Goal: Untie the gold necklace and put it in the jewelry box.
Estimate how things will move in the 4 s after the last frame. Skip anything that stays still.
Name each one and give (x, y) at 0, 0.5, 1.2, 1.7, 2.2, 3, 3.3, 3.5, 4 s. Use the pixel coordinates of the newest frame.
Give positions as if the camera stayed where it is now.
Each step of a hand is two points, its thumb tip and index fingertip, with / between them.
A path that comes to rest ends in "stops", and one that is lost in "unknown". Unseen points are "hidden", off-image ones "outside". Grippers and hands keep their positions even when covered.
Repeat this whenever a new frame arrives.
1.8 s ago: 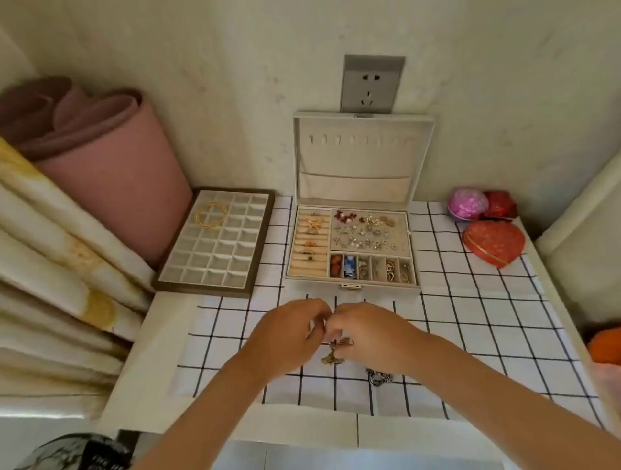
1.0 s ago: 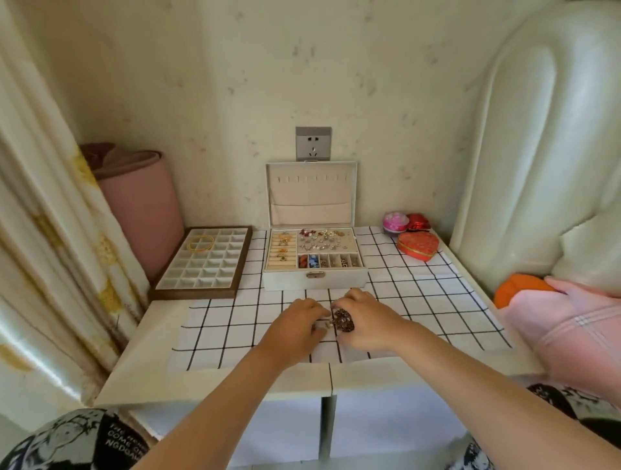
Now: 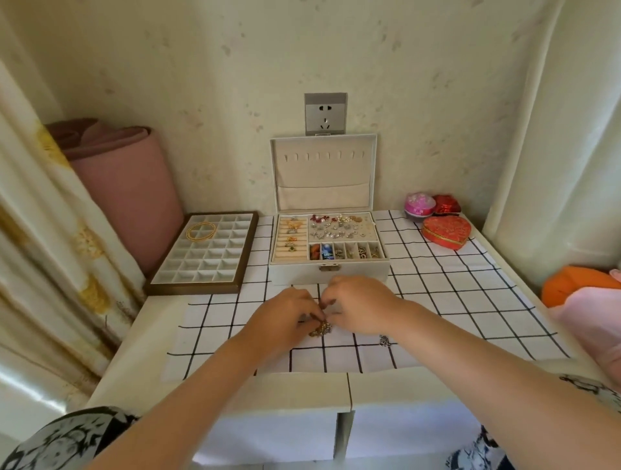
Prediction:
thin silver necklace: hidden hidden hidden (327, 329) (330, 332) (334, 336) (328, 335) (333, 323) (344, 293)
fine gold necklace: (319, 329) (314, 320) (306, 309) (297, 303) (296, 307) (291, 310) (288, 310) (286, 311) (280, 313)
gold necklace with chunky pendant: (320, 331) (324, 329) (316, 331) (312, 321) (308, 323) (293, 333) (308, 326) (309, 325) (285, 335)
left hand: (320, 323)/(328, 319) (318, 330)/(328, 321) (301, 338)/(312, 316) (304, 346)/(312, 336) (292, 340)/(295, 342) (271, 348)/(268, 343) (306, 329)/(310, 322) (325, 336)/(327, 326) (292, 279)/(291, 291)
right hand: (324, 314)/(321, 308) (321, 293)/(315, 296) (329, 327)/(314, 324) (338, 314)/(325, 317) (338, 332)/(322, 342) (337, 343)/(332, 331) (328, 342)/(325, 339) (326, 323)/(325, 328) (342, 264)/(333, 270)

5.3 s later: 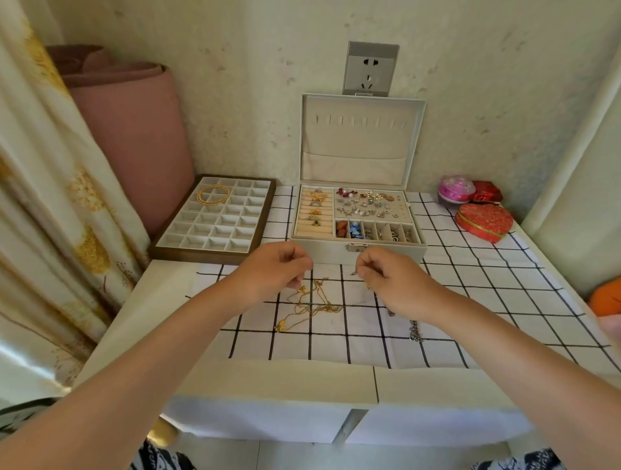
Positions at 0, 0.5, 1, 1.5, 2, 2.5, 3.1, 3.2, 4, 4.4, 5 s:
thin silver necklace: (353, 276) (349, 331) (353, 337) stops
fine gold necklace: (308, 290) (312, 293) (304, 295) (302, 295) (301, 294) (305, 296) (303, 297) (301, 295) (276, 281) (269, 288) (265, 288)
gold necklace with chunky pendant: (304, 315) (315, 310) (302, 312) (276, 310) (290, 305) (283, 319) (267, 329) (267, 329) (267, 329) (268, 323) (266, 321)
left hand: (308, 263)/(311, 271) (303, 319)/(290, 307) (279, 321)/(280, 319) (242, 325)/(243, 326) (277, 304)/(278, 307) (251, 336)/(253, 342) (276, 308)/(273, 310) (290, 279)/(299, 277) (249, 244)/(253, 243) (227, 234)/(231, 237) (230, 267)/(235, 254)
right hand: (358, 267)/(357, 275) (352, 326)/(355, 334) (317, 284)/(308, 280) (330, 276)/(330, 275) (320, 308)/(319, 309) (347, 318)/(345, 317) (318, 286)/(314, 287) (314, 292)/(307, 290) (300, 326)/(313, 309) (314, 314)/(317, 313) (310, 307)/(308, 304)

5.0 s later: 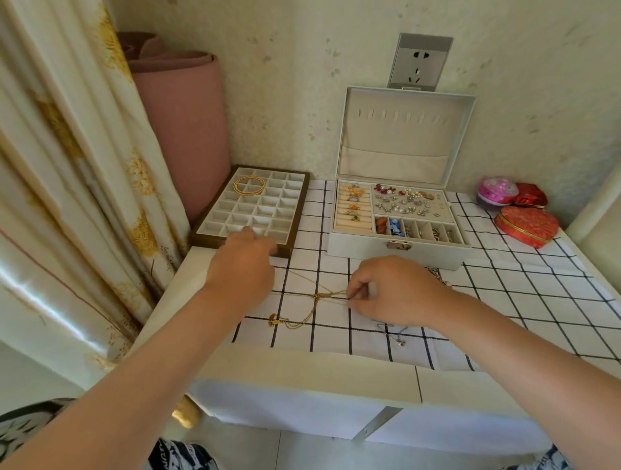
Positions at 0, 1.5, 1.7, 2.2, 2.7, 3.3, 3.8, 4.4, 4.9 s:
thin silver necklace: (398, 335) (398, 335) (398, 335) (395, 326) (393, 319) (400, 293) (409, 223) (381, 122) (365, 126)
fine gold necklace: (304, 281) (260, 266) (259, 265) (321, 284) (302, 301) (291, 274) stops
gold necklace with chunky pendant: (307, 313) (336, 302) (336, 302) (299, 304) (292, 307) stops
left hand: (269, 258)/(274, 245) (330, 308)/(326, 304) (325, 304)/(322, 307) (313, 260)/(313, 259) (310, 282)/(322, 286) (372, 239)/(380, 231) (371, 173)/(364, 188) (362, 98)/(354, 110) (351, 105)/(340, 127)
right hand: (351, 302)/(348, 300) (349, 307)/(344, 306) (352, 300)/(351, 304) (361, 273)/(356, 287) (366, 252)/(361, 261) (372, 224)/(362, 225) (387, 188)/(381, 197) (379, 95)/(380, 97) (366, 98)/(371, 110)

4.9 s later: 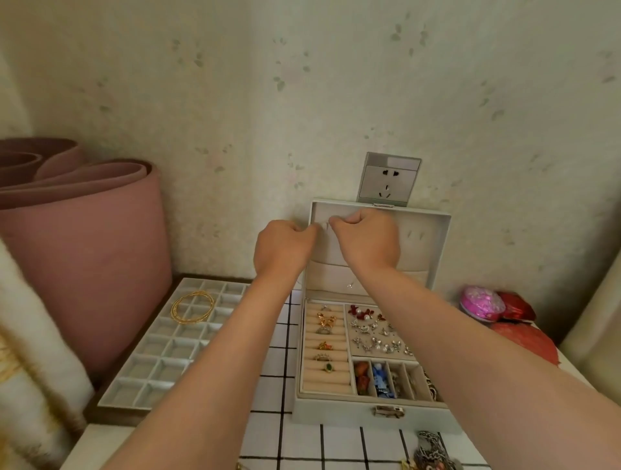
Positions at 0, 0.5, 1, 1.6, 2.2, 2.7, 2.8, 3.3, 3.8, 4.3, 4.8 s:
thin silver necklace: (335, 252) (323, 249) (324, 247) (328, 240) (326, 243) (331, 242) (331, 243) (327, 245) stops
left hand: (317, 221)/(305, 245) (316, 247)/(326, 255) (324, 256)/(332, 259) (341, 269)/(351, 268) (338, 260)/(344, 268) (313, 279)/(323, 258) (314, 280)/(323, 261) (318, 276)/(323, 263) (314, 310)/(321, 285) (237, 465)/(259, 454) outside/(269, 467)
right hand: (333, 214)/(340, 226) (323, 257)/(318, 272) (325, 275)/(318, 279) (328, 236)/(322, 242) (322, 286)/(321, 293) (348, 235)/(340, 240) (344, 238)/(336, 239) (333, 268)/(331, 268) (320, 303)/(316, 299) outside outside

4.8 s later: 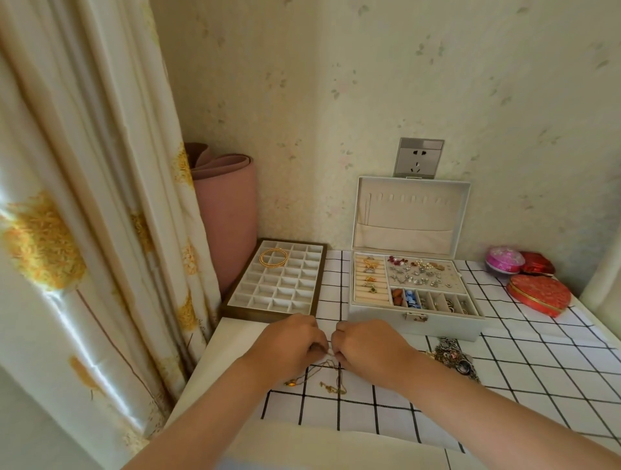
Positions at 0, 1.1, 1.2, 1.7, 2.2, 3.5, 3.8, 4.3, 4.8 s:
fine gold necklace: (329, 359) (353, 321) (355, 320) (389, 294) (408, 308) (394, 222) (382, 216) (378, 210) (378, 211)
left hand: (327, 344)/(335, 341) (355, 268)/(359, 282) (358, 267)/(362, 280) (327, 260)/(327, 269) (346, 243)/(349, 255) (372, 188)/(372, 199) (372, 190)/(366, 207) (371, 200)/(363, 218) (365, 216)/(378, 216)
right hand: (337, 348)/(339, 348) (349, 286)/(340, 275) (353, 286)/(347, 278) (391, 263)/(406, 282) (393, 283)/(392, 299) (391, 190)/(392, 192) (386, 187)/(387, 193) (382, 206)/(384, 219) (371, 227)/(365, 231)

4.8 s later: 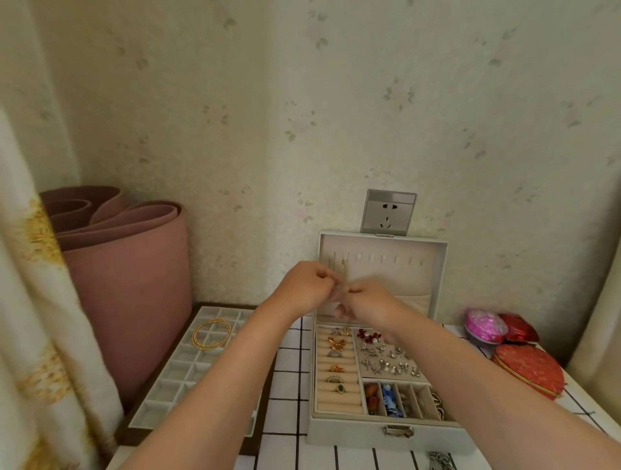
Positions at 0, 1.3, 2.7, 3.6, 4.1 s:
left hand: (329, 283)/(344, 282) (340, 292)/(346, 287) (331, 338)/(340, 338) outside outside
right hand: (336, 295)/(329, 301) (359, 277)/(355, 284) (340, 335)/(330, 335) outside outside

